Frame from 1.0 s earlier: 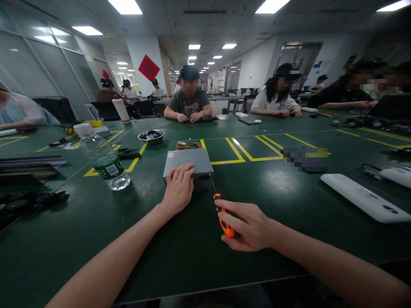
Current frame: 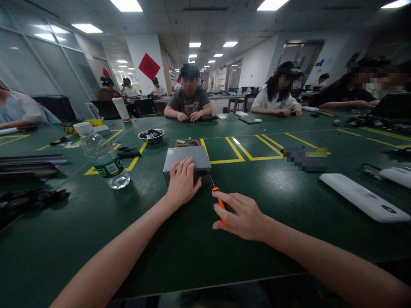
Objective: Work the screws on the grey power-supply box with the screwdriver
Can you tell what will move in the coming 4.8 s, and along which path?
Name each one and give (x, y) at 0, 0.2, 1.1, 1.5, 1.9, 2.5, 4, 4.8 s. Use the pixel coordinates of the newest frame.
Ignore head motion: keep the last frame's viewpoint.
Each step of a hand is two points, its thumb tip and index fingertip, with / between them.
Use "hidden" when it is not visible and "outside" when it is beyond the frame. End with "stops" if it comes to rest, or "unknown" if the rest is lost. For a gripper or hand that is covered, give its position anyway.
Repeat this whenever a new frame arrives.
left hand: (199, 177)/(197, 165) (200, 179)/(199, 163) (197, 179)/(200, 164) (196, 179)/(200, 164) (196, 178)/(199, 163) (196, 179)/(199, 164) (201, 189)/(210, 179) (201, 189)/(209, 175)
right hand: (214, 227)/(216, 210) (215, 232)/(212, 214) (220, 213)/(220, 211) (219, 223)/(216, 208) (220, 228)/(217, 207) (218, 230)/(224, 212) (221, 213)/(218, 207) (220, 212)/(221, 204)

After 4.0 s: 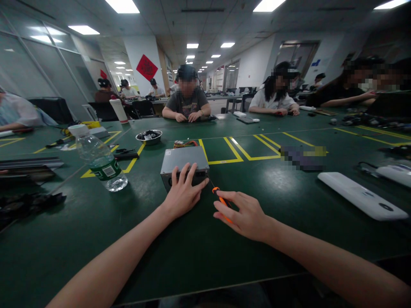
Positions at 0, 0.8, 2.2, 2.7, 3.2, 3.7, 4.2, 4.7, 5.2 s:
orange and black screwdriver: (219, 196) (219, 196) (221, 195) (221, 195) (221, 195) (215, 199) (212, 197) (211, 197) (196, 198)
left hand: (199, 190)/(208, 180) (200, 191)/(207, 176) (200, 191)/(207, 177) (201, 191)/(207, 176) (201, 191)/(207, 176) (189, 183)/(195, 180) (190, 181)/(194, 167) stops
right hand: (219, 215)/(216, 208) (217, 213)/(219, 206) (219, 214)/(223, 209) (221, 210)/(220, 203) (223, 210)/(223, 204) (220, 216)/(218, 210) (215, 213)/(213, 208) (213, 214)/(212, 209) (195, 217)/(183, 210)

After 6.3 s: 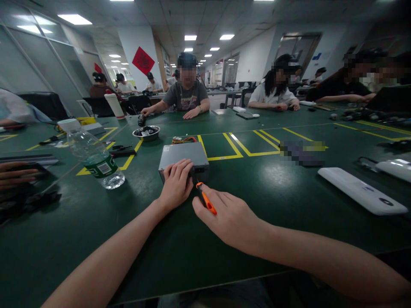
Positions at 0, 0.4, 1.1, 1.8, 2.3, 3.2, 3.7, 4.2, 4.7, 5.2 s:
orange and black screwdriver: (202, 192) (201, 193) (202, 194) (195, 183) (195, 186) (197, 191) (197, 192) (198, 190) (199, 186) (198, 190)
right hand: (206, 208)/(197, 200) (204, 215)/(195, 205) (205, 213)/(195, 206) (192, 197)/(190, 191) (196, 199)/(190, 195) (198, 211)/(189, 204) (200, 209)/(194, 205) (200, 204)/(194, 196) (201, 198)/(194, 189) (202, 205)/(192, 196)

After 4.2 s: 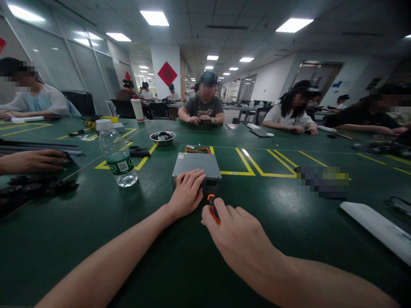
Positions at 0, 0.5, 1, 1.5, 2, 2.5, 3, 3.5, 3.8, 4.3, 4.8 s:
orange and black screwdriver: (213, 204) (214, 200) (213, 204) (212, 206) (211, 206) (212, 205) (211, 206) (215, 207) (219, 212) (216, 213) (216, 217)
right hand: (214, 219)/(208, 210) (215, 213)/(209, 202) (216, 221)/(206, 209) (210, 227)/(201, 216) (211, 229)/(202, 220) (214, 224)/(206, 214) (216, 224)/(208, 212) (225, 224)/(213, 212) (222, 224)/(221, 214) (214, 222)/(217, 221) (214, 213)/(216, 220)

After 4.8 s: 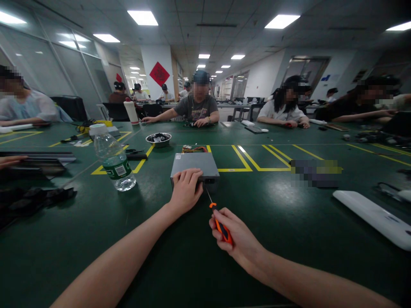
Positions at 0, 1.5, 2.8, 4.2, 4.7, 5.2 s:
orange and black screwdriver: (216, 214) (216, 215) (228, 217) (227, 217) (224, 213) (221, 200)
left hand: (200, 183)/(203, 174) (200, 182)/(203, 174) (201, 183)/(203, 174) (200, 185)/(203, 172) (216, 191)/(219, 189) (218, 189)/(222, 187)
right hand: (214, 210)/(216, 217) (215, 207)/(209, 214) (229, 209)/(224, 217) (226, 208)/(219, 211) (218, 204)/(218, 210) (239, 210)/(231, 200)

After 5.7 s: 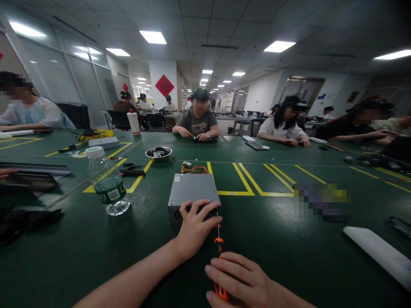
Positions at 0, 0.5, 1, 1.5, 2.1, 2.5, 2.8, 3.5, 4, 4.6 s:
orange and black screwdriver: (220, 252) (222, 250) (228, 249) (230, 252) (232, 254) (232, 254) (237, 249) (243, 244) (237, 254) (233, 257)
left hand: (217, 223)/(222, 221) (206, 218)/(213, 215) (205, 224)/(215, 216) (207, 225)/(216, 215) (209, 226)/(215, 212) (208, 227)/(215, 213) (206, 226)/(216, 214) (205, 227)/(215, 215) (206, 231)/(215, 217) (206, 231)/(215, 217)
right hand: (220, 301)/(199, 299) outside/(215, 305) (229, 305)/(223, 288) (241, 298)/(228, 281) (236, 304)/(234, 281) (242, 298)/(227, 279) (241, 286)/(238, 274) (249, 265)/(246, 249) (241, 280)/(240, 256) (237, 282)/(232, 258)

